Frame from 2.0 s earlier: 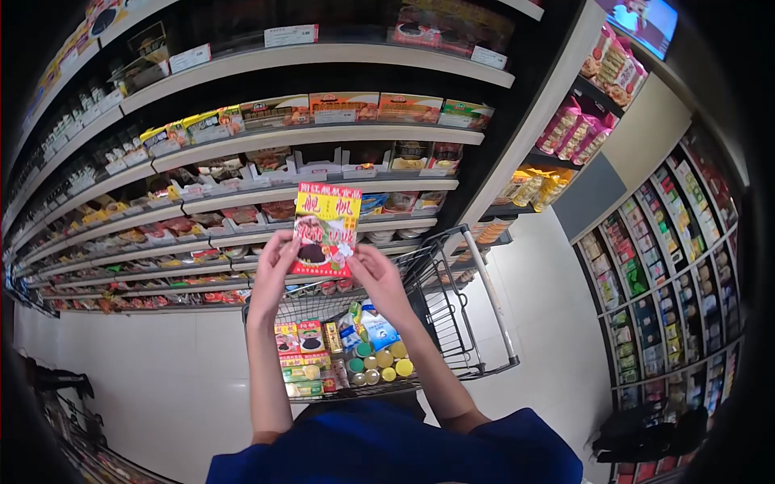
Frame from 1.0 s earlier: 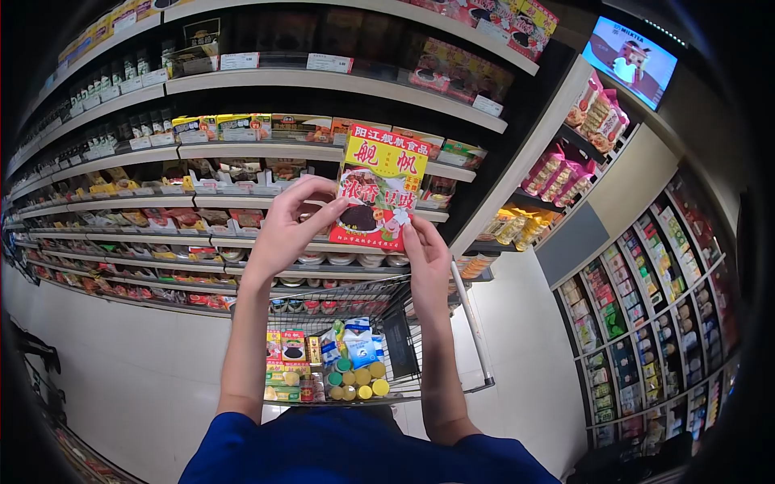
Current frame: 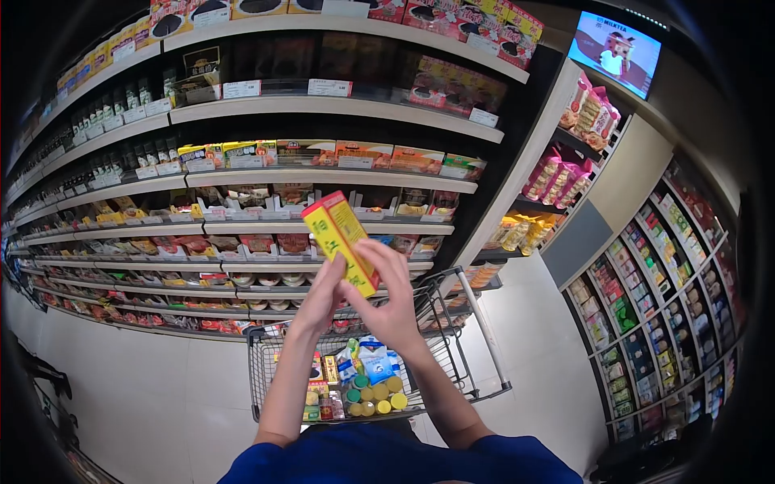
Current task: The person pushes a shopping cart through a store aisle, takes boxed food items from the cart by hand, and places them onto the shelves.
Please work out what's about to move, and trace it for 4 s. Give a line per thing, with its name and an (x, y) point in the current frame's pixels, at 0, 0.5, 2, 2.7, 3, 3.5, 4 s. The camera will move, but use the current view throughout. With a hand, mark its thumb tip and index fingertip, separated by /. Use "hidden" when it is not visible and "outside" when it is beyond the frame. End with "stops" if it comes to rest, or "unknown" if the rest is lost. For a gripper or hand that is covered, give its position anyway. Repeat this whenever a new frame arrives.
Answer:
red and yellow fermented black bean box: (341, 246) (322, 243) (369, 233) (359, 232) (363, 232) (372, 239) (437, 304)
left hand: (337, 255)/(350, 244) (276, 254)/(333, 230) (346, 257)/(342, 237) (330, 253)/(330, 236) (336, 253)/(337, 238) (344, 258)/(346, 243) (416, 322)/(411, 306)
right hand: (352, 280)/(361, 248) (359, 287)/(361, 254) (381, 266)/(386, 240) (372, 262)/(374, 238) (375, 261)/(375, 240) (387, 264)/(384, 246) (442, 320)/(437, 308)

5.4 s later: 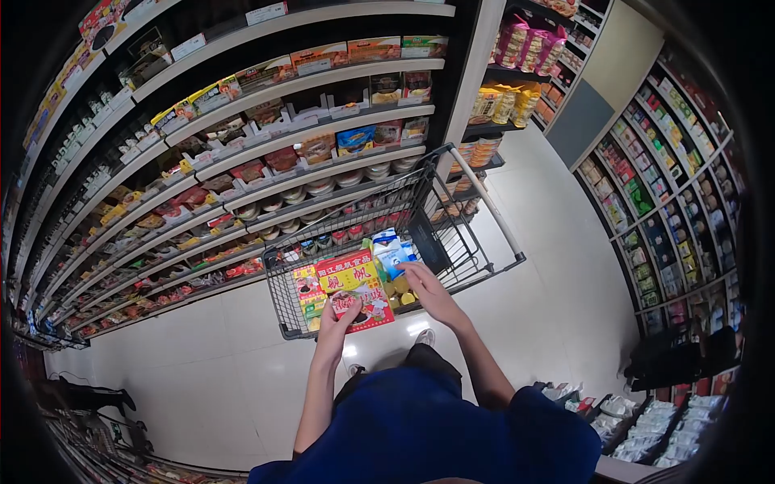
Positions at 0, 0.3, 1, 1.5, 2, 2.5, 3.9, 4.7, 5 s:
red and yellow fermented black bean box: (355, 292) (347, 301) (398, 300) (396, 330) (320, 335) (332, 294) (233, 239) (240, 216) (277, 166)
wire shopping cart: (394, 254) (393, 256) (390, 257) (397, 266) (422, 267) (457, 271) (474, 267) (477, 262) (481, 255)
left hand: (356, 303)/(352, 293) (346, 311)/(343, 301) (401, 311)/(392, 300) (398, 340)/(390, 323) (321, 343)/(318, 331) (332, 301)/(332, 292) (226, 243)/(237, 235) (232, 218)/(241, 213) (268, 167)/(276, 165)
right hand: (407, 277)/(398, 273) (475, 260)/(484, 249) (417, 308)/(427, 299) (422, 319)/(438, 311) (450, 325)/(466, 315) (475, 310)/(492, 319) (396, 311)/(405, 312) (410, 298)/(419, 301) (403, 285)/(410, 288)

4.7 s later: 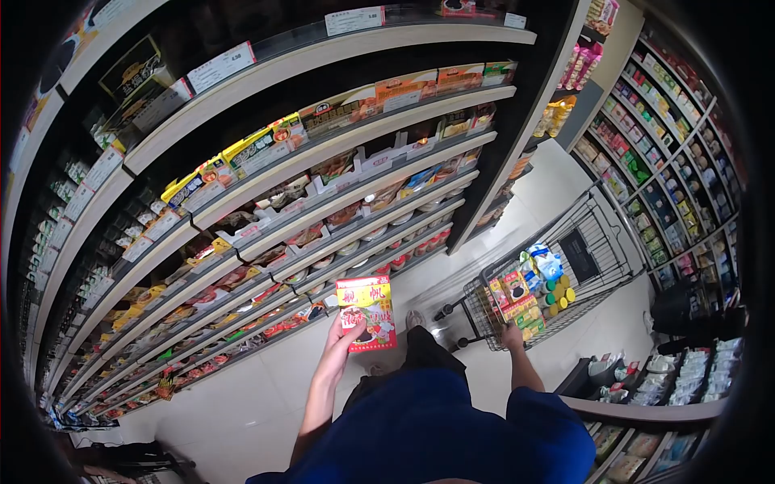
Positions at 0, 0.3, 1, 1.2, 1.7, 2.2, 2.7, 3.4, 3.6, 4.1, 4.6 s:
red and yellow fermented black bean box: (366, 313) (396, 238) (507, 78) (537, 37) outside outside outside (504, 17) hidden hidden hidden
wire shopping cart: (547, 276) (552, 267) (576, 224) stops
left hand: (361, 321)/(361, 306) (390, 244)/(389, 235) (501, 93)/(490, 72) (517, 50)/(518, 26) outside outside outside (501, 5)/outside (520, 64)/(529, 51) (497, 237)/(497, 238) (487, 283)/(490, 280)
right hand: (502, 325)/(507, 325) (494, 316)/(498, 316) (532, 101)/(533, 82) (527, 56)/(555, 35) (507, 1)/outside outside (487, 0)/outside (518, 11)/(532, 1) (537, 79)/(539, 68) (524, 255)/(524, 257) (494, 293)/(497, 298)

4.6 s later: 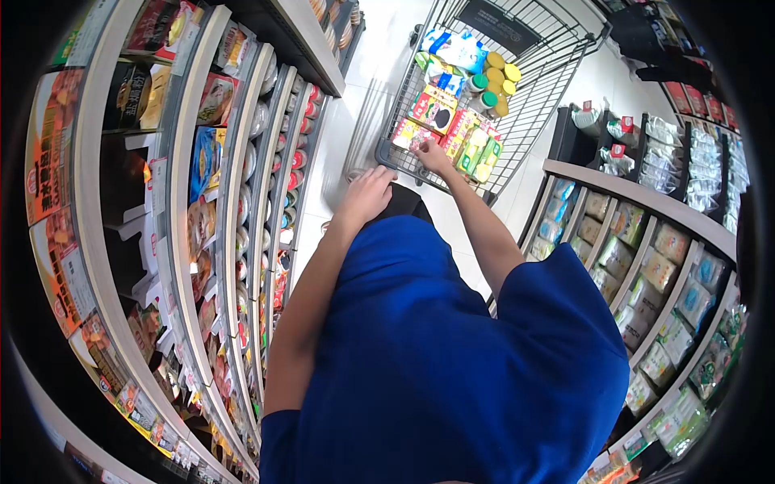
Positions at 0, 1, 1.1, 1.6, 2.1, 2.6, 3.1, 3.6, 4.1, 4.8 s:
red and yellow fermented black bean box: (412, 136) (412, 136) (412, 136) (412, 136) (412, 136) (412, 136) (391, 166) (390, 167) (386, 167) (384, 181)
wire shopping cart: (482, 87) (417, 134) (399, 141) (364, 130) (394, 114) (408, 113) (408, 121) (383, 163) (386, 198) (460, 167)
left hand: (389, 189)/(392, 178) (384, 245)/(383, 237) (382, 239)/(380, 232) (408, 179)/(400, 169) (393, 173)/(370, 168) (389, 171)/(371, 162) (384, 164)/(372, 163) (390, 168)/(367, 162) (388, 167)/(365, 159) (383, 181)/(356, 173)
right hand: (412, 150)/(421, 147) (401, 173)/(404, 174) (397, 180)/(400, 184) (369, 189)/(367, 181) (391, 185)/(391, 172) (394, 182)/(398, 168) (400, 224)/(403, 215) (396, 226)/(400, 217) (396, 232)/(397, 222) (396, 255)/(394, 236)

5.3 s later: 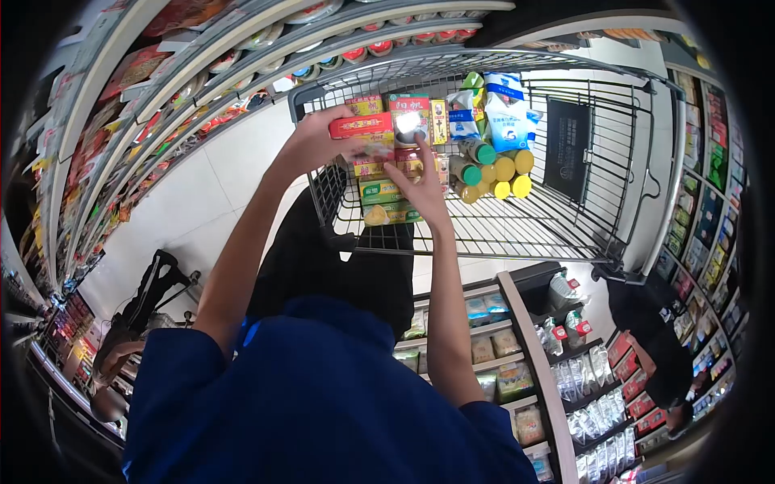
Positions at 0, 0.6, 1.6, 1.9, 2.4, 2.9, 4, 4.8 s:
red and yellow fermented black bean box: (362, 137) (327, 167) (109, 282) (68, 337) (67, 272) (69, 314) (69, 347) (437, 467)
left hand: (357, 144)/(352, 128) (236, 115)/(280, 104) (25, 237)/(108, 256) (48, 402)/(99, 407) (32, 286)/(47, 231) unknown
right hand: (394, 164)/(421, 136) (343, 212)/(353, 194) (162, 368)/(149, 292) (140, 409)/(111, 348) (130, 400)/(111, 306) (127, 388)/(111, 338) (148, 427)/(112, 411) (442, 476)/(507, 448)

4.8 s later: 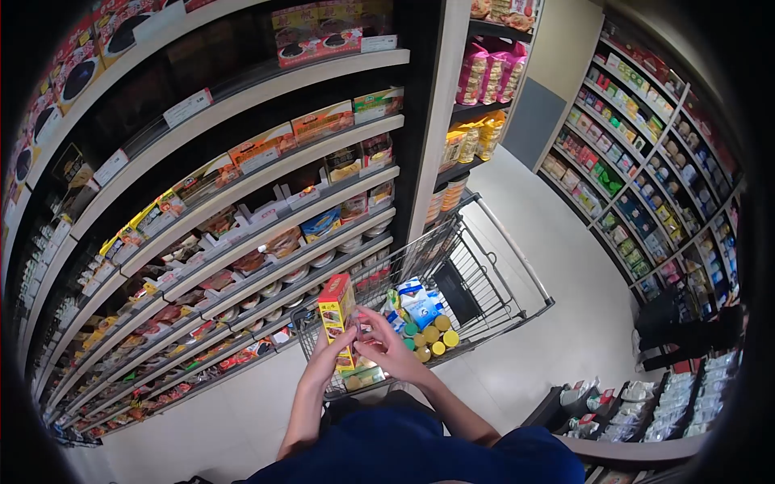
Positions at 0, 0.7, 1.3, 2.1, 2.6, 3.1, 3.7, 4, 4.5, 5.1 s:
red and yellow fermented black bean box: (339, 321) (317, 334) (339, 319) (453, 265) (466, 250) (457, 123) (396, 15) (398, 14) (390, 19) (381, 23)
left hand: (348, 332)/(344, 314) (303, 339)/(318, 331) (329, 325)/(338, 313) (452, 263)/(444, 257) (471, 250)/(449, 232) (451, 136)/(439, 117) (375, 25)/(373, 7) (386, 19)/(370, 7) (369, 24)/(347, 5) (351, 37)/(342, 11)
right hand: (357, 350)/(360, 311) (319, 361)/(332, 319) (341, 346)/(355, 311) (456, 283)/(455, 265) (471, 260)/(466, 251) (467, 137)/(469, 114) (409, 24)/(410, 6) (403, 20)/(408, 8) (392, 27)/(398, 1) (373, 25)/outside

